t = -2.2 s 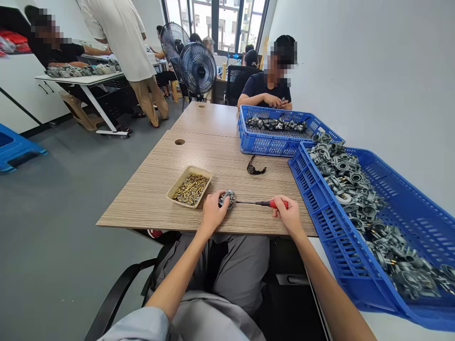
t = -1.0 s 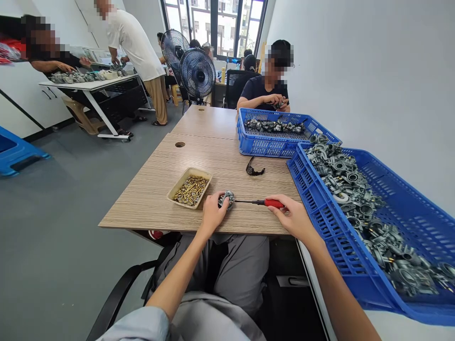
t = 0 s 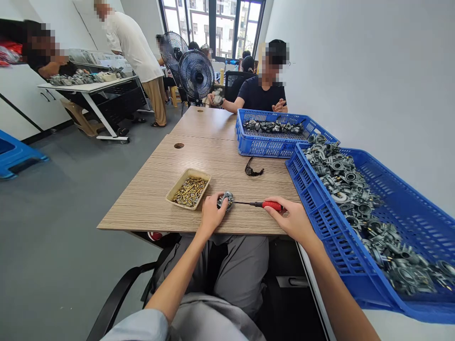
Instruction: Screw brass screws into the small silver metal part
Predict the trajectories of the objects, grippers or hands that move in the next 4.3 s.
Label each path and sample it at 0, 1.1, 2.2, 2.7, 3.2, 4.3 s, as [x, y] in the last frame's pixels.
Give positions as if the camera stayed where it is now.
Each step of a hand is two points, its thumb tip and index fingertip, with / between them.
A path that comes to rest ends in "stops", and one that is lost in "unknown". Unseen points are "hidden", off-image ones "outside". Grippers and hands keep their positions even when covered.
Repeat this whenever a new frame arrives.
red-handled screwdriver: [262, 205] [261, 209] [259, 209] [258, 210] [253, 213] [258, 210]
right hand: [266, 207]/[264, 205] [266, 211]/[264, 206] [263, 211]/[262, 209] [261, 212]/[260, 210] [255, 219]/[255, 216] [261, 214]/[260, 213]

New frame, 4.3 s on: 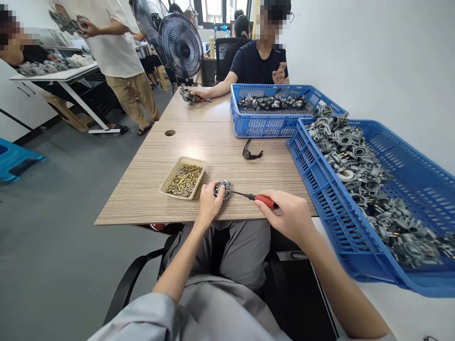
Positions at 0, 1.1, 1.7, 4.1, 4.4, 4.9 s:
red-handled screwdriver: [255, 197] [255, 188] [257, 183] stops
small silver metal part: hidden hidden hidden hidden [369, 169] [375, 157]
left hand: [223, 186]/[223, 184] [219, 184]/[222, 184] [218, 184]/[222, 184] [230, 196]/[232, 194] stops
right hand: [258, 201]/[258, 199] [259, 192]/[258, 188] [213, 202]/[218, 175] unknown

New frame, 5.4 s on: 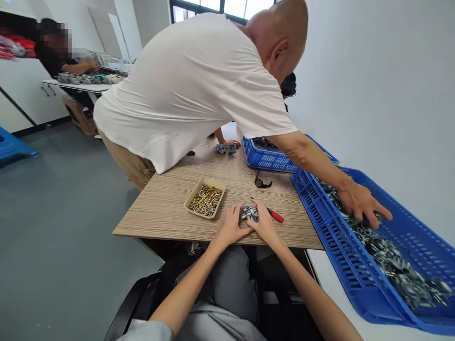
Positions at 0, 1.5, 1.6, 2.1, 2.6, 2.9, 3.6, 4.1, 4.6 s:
left hand: [251, 226]/[246, 202] [243, 209]/[244, 207] [243, 209]/[244, 207] [243, 210]/[243, 207] [247, 216]/[244, 205] [246, 217]/[245, 203] [244, 208]/[238, 205] [244, 206]/[239, 209] [243, 208]/[241, 212]
right hand: [249, 215]/[250, 198] [281, 223]/[279, 213] stops

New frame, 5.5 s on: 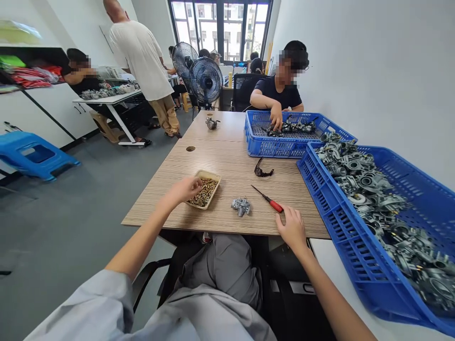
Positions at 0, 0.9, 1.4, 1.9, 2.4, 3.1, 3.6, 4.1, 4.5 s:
left hand: [201, 188]/[202, 188] [201, 195]/[201, 195] [202, 195]/[204, 197] [204, 192]/[203, 194] [201, 191]/[200, 192] [215, 192]/[213, 192] [239, 209]/[239, 210] [241, 208]/[240, 209] [244, 206]/[242, 208]

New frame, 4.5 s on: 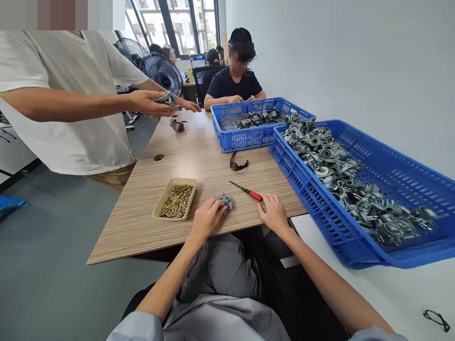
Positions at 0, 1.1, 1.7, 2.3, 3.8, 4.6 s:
left hand: [224, 206]/[223, 207] [225, 206]/[224, 206] [226, 205]/[223, 194] [226, 205]/[224, 195] unknown

